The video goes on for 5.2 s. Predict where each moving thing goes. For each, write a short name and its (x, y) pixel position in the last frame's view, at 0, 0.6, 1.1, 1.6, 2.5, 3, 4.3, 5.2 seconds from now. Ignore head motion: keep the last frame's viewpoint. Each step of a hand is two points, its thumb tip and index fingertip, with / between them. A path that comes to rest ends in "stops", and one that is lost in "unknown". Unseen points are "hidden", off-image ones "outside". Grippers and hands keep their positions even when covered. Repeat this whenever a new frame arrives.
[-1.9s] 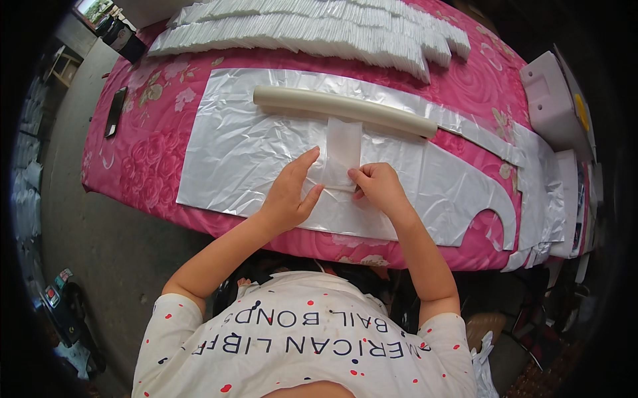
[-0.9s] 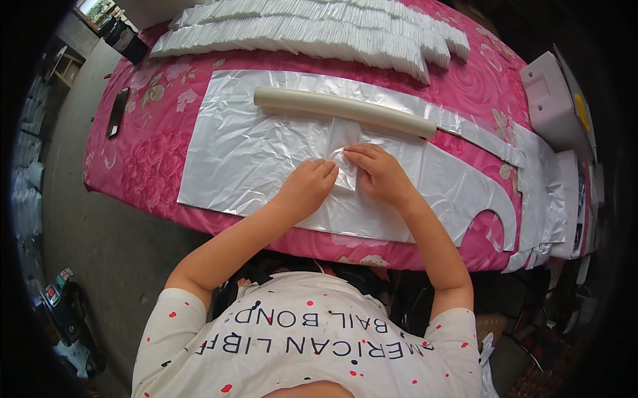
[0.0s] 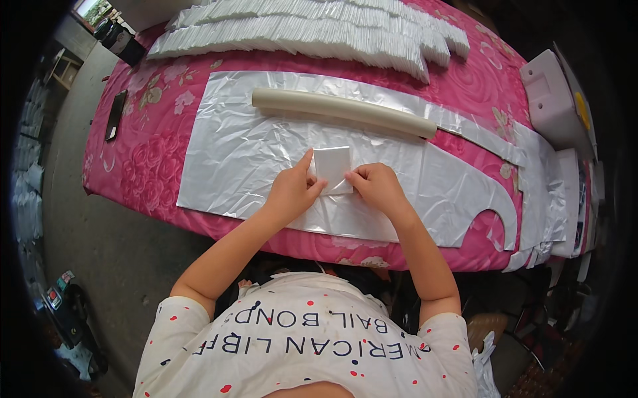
cream plastic tube: (345, 109) (345, 109) (345, 109) (345, 109) (345, 109) (345, 109) (400, 193) (398, 191)
thin white plastic apron: (333, 170) (340, 170) (338, 176) (335, 164) (445, 104) (462, 90) stops
thin white plastic apron: (304, 149) (304, 149) (304, 149) (304, 149) (304, 149) (304, 149) (366, 161) (335, 157)
left hand: (322, 184)/(312, 150) (357, 204)/(346, 148) (360, 210)/(341, 148) (293, 252)/(302, 238) (300, 231)/(305, 205) (303, 218)/(310, 193) (397, 242)/(410, 201) (246, 143)/(261, 125)
right hand: (349, 175)/(352, 182) (353, 173)/(354, 187) (348, 185)/(357, 189) (306, 172)/(314, 138) (450, 116)/(447, 114) (458, 100)/(470, 94) (505, 216)/(508, 215) (371, 265)/(389, 262)

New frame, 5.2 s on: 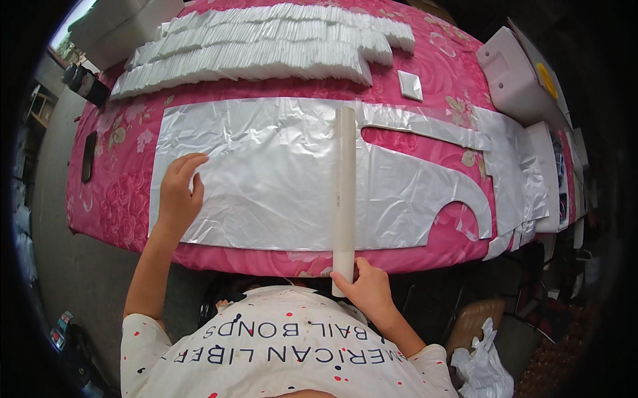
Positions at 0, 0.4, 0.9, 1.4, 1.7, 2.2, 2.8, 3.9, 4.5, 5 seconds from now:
cream plastic tube: (345, 199) (351, 201) (349, 197) (349, 197) (349, 197) (348, 200) (293, 189) (173, 192) (262, 219) (260, 240)
thin white plastic apron: (284, 174) (284, 172) (287, 171) (285, 167) (278, 167) (267, 169) (254, 165) (165, 178) (265, 208) (269, 219)
left hand: (194, 176)/(204, 158) (334, 213)/(335, 180) unknown
right hand: (333, 275)/(353, 269) (336, 279)/(352, 278) (361, 115)/(348, 129) (449, 74)/(435, 55) (212, 169)/(209, 157) (303, 214)/(297, 186) (257, 233)/(243, 203) (151, 169)/(163, 145) (283, 133)/(292, 127) (305, 155)/(308, 161)

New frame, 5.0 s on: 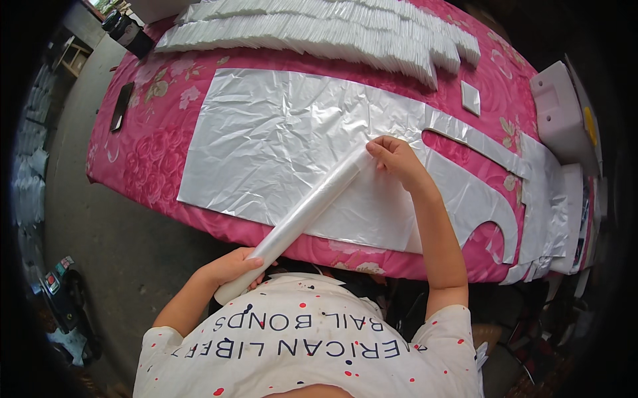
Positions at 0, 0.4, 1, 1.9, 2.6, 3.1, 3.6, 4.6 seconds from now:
cream plastic tube: (299, 221) (294, 227) (295, 269) (342, 193) (465, 185) (397, 188) (379, 195) (381, 131)
thin white plastic apron: (317, 202) (318, 205) (381, 171) (363, 164) (369, 174) (359, 175) (363, 174) (340, 228)
left hand: (265, 261)/(275, 265) (262, 274)/(273, 265) (234, 284)/(247, 265) (318, 269)/(341, 231) (335, 239)/(347, 196) (355, 210)/(359, 172) (333, 272)/(356, 228) (317, 261)/(339, 247)
right hand: (368, 145)/(367, 151) (376, 141)/(377, 150) (439, 122)/(437, 130) (414, 103)/(417, 104) (461, 213)/(476, 195) (405, 210)/(414, 182) (394, 216)/(393, 189) (355, 239)/(339, 220)

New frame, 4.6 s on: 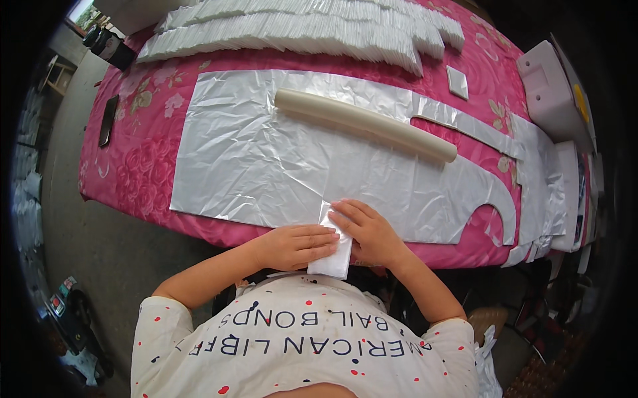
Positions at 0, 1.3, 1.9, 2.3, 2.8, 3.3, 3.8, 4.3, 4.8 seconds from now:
thin white plastic apron: (335, 224) (348, 180) (343, 216) (338, 173) (340, 177) (337, 174) (268, 237) (445, 82) (459, 83)
left hand: (315, 259)/(335, 243) (331, 204)/(345, 177) (323, 228)/(337, 201) (327, 186)/(313, 152) (358, 203)/(343, 151) (330, 210)/(317, 169) (260, 254)/(265, 249) (291, 235)/(300, 212) (297, 233)/(304, 209)
right hand: (351, 234)/(333, 215) (364, 190)/(355, 168) (360, 209)/(349, 200) (351, 178)/(358, 190) (350, 178)/(358, 189) (341, 182)/(350, 158) (255, 259)/(249, 225) (456, 94)/(454, 95) (434, 113)/(443, 96)

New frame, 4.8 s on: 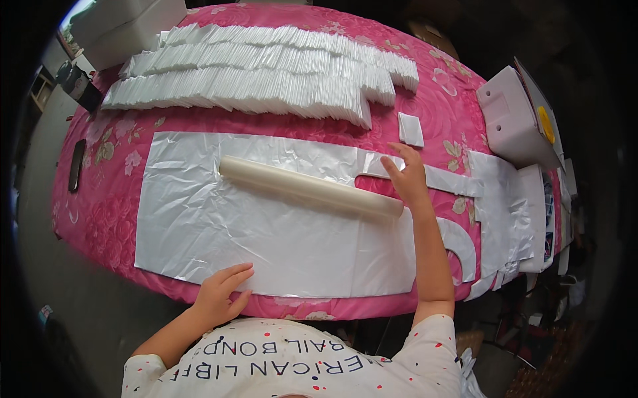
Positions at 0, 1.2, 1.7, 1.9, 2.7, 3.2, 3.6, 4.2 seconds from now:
cream plastic tube: (311, 188) (330, 246) (332, 254) (331, 249) (332, 250) stops
thin white plastic apron: (289, 219) (298, 213) (280, 224) (269, 214) (275, 213) (277, 213) (270, 210) (262, 219)
left hand: (249, 293)/(253, 272) (347, 285)/(351, 244) (248, 251)/(255, 240) (176, 226)/(177, 211) (317, 256)/(321, 222) (318, 257)/(323, 225) (320, 254)/(322, 223) (305, 186)/(312, 170)
right hand: (384, 165)/(393, 146) (454, 249)/(458, 248) (316, 325)/(318, 314) (328, 319)/(340, 313) (331, 259)/(342, 269) (448, 165)/(445, 156) (207, 187)/(203, 171) (322, 256)/(324, 232)

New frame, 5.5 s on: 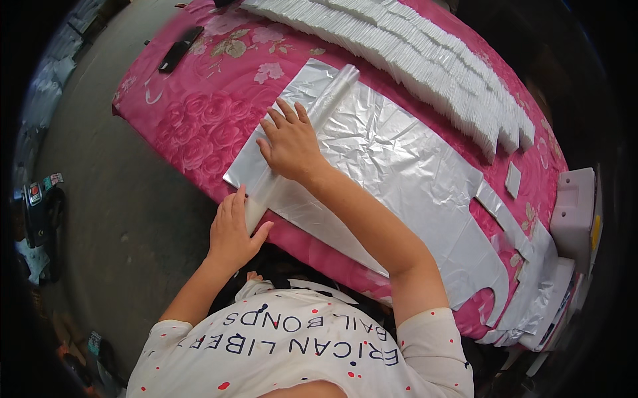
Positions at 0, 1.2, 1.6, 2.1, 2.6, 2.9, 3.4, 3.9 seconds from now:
cream plastic tube: (290, 149) (344, 231) (338, 235) (267, 264) (375, 232) (385, 233) (385, 233) (457, 219)
thin white plastic apron: (304, 124) (382, 226) (371, 230) (422, 214) (411, 208) (417, 209) (418, 205) (405, 209)
left hand: (259, 220)/(241, 185) (308, 270)/(307, 275) (300, 271)/(306, 281) (223, 287)/(236, 280) (360, 231)/(377, 213) (346, 274)/(379, 255) (349, 294)/(378, 263) (354, 301)/(382, 268)
right hand: (265, 144)/(266, 113) (455, 181)/(448, 178) (424, 202)/(424, 205) (482, 189)/(480, 192) (456, 176)/(455, 179) (449, 175)/(449, 179) (472, 170)/(482, 162) (454, 235)/(470, 218)

